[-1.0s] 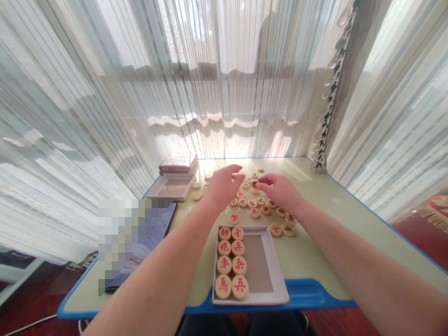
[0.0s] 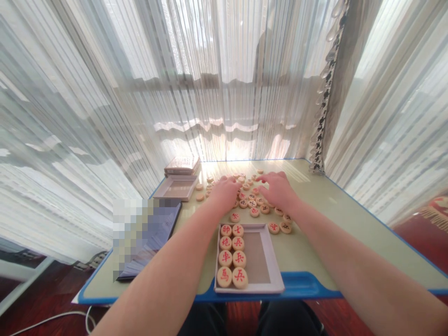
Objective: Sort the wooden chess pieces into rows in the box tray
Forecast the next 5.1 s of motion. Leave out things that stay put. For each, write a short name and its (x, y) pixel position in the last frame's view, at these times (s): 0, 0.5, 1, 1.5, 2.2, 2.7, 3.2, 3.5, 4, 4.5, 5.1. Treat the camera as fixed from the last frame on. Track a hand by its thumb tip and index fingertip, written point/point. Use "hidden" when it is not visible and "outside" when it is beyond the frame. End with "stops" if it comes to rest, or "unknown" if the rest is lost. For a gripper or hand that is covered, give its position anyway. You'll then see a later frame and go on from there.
left hand: (231, 191)/(241, 188) (235, 190)/(238, 192) (234, 186)/(237, 185) (228, 187)/(234, 185) (223, 184)/(229, 182) (225, 189)/(231, 185) (230, 187)/(232, 186) (226, 186)/(230, 182) (208, 186)/(217, 179) (213, 188)/(222, 183) (222, 195)/(231, 192)
right hand: (260, 186)/(256, 181) (269, 183)/(265, 165) (265, 186)/(258, 182) (260, 189)/(255, 187) (271, 183)/(267, 183) (272, 191)/(274, 196) (273, 191)/(274, 194) (272, 192)/(273, 195) (235, 198)/(230, 198) (231, 197)/(232, 198) (235, 193)/(237, 194)

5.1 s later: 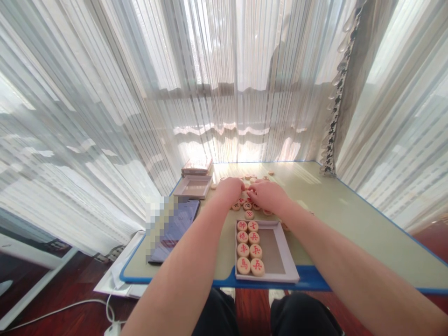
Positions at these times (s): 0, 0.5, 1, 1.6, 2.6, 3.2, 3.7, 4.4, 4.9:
left hand: (236, 192)/(244, 191) (243, 189)/(243, 191) (240, 189)/(244, 188) (232, 190)/(239, 184) (231, 195)/(231, 192) (231, 193)/(234, 191) (229, 193)/(232, 190) (221, 191)/(224, 187) (220, 192)/(220, 183)
right hand: (248, 191)/(250, 193) (250, 189)/(250, 191) (253, 186)/(249, 187) (248, 189)/(245, 190) (245, 195)/(245, 193) (246, 193)/(249, 188) (250, 189)/(252, 178) (247, 189)/(247, 188) (246, 191)/(246, 189)

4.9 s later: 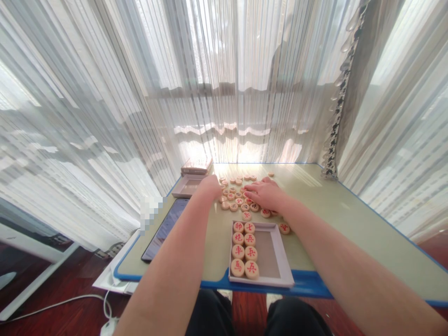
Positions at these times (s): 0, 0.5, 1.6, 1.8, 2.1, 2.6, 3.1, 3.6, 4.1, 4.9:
left hand: (219, 193)/(219, 183) (222, 196)/(222, 190) (220, 192)/(225, 185) (221, 192)/(226, 187) (224, 194)/(229, 189) (239, 187)/(244, 187) (242, 188)/(247, 189) (250, 186)/(247, 183) (242, 179)/(248, 179) (235, 188)/(241, 184)
right hand: (245, 192)/(245, 191) (243, 196)/(242, 196) (240, 200)/(231, 199) (240, 196)/(233, 193) (266, 184)/(257, 177) (271, 185)/(268, 184) (263, 188)/(267, 193) (251, 183)/(254, 187) (262, 182)/(267, 192) (268, 182)/(265, 181)

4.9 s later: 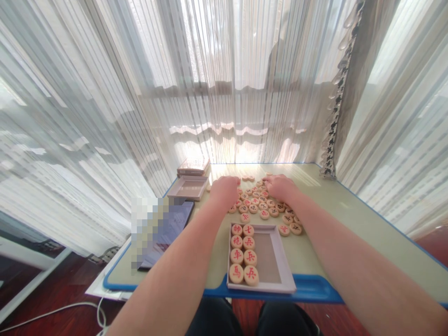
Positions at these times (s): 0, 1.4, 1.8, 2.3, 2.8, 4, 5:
round wooden chess piece with black character: hidden (251, 174) (251, 170) (253, 175) (273, 195) (274, 225) (272, 235)
left hand: (233, 189)/(239, 185) (246, 174)/(250, 170) (251, 175)/(251, 172) (252, 181)/(251, 177) (276, 200)/(269, 196) (276, 236)/(270, 225) (269, 234)/(268, 235)
right hand: (266, 182)/(263, 181) (250, 174)/(253, 174) (253, 174)/(253, 171) (268, 166)/(265, 166) (301, 208)/(294, 200) (280, 233)/(276, 225) (278, 238)/(273, 231)

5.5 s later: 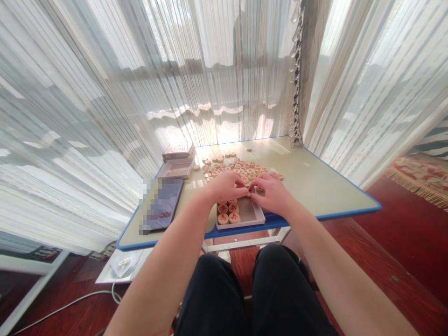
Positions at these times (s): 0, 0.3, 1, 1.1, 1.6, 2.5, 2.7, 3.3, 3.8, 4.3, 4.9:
left hand: (247, 191)/(241, 197) (247, 190)/(239, 197) (209, 161)/(212, 169) (201, 162)/(207, 168) (205, 168)/(209, 165) (205, 167)/(211, 166) (207, 167)/(212, 167) (210, 166)/(216, 166) (220, 166)/(223, 165) (223, 163)/(225, 157) (218, 161)/(218, 157)
right hand: (252, 194)/(250, 191) (252, 193)/(250, 192) (252, 185)/(245, 180) (243, 181)/(233, 173) (226, 174)/(220, 175) (223, 177)/(221, 176) (223, 176)/(221, 175) (223, 174)/(219, 175) (226, 161)/(224, 158) stops

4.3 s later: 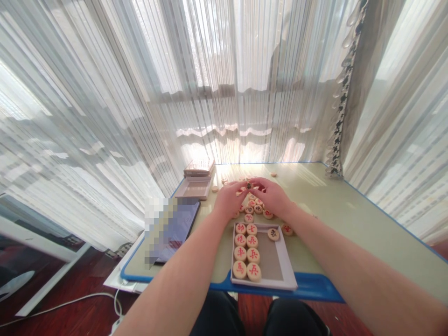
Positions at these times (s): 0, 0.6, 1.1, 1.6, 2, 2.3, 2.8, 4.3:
round wooden chess piece with black character: (249, 186) (242, 182) (248, 186) (249, 188) (249, 185) (253, 185) (273, 206) (273, 241)
left hand: (247, 190)/(250, 183) (242, 187)/(242, 181) (246, 193)/(247, 187) (249, 191)/(249, 187) (249, 190)/(250, 186) (254, 190)/(254, 186) (275, 215)/(273, 204) (276, 247)/(272, 238)
right hand: (251, 189)/(248, 183) (253, 188)/(248, 181) (252, 190)/(248, 184) (253, 190)/(249, 185) (253, 189)/(250, 186) (256, 189)/(254, 184) (275, 214)/(273, 204) (287, 232)/(281, 235)

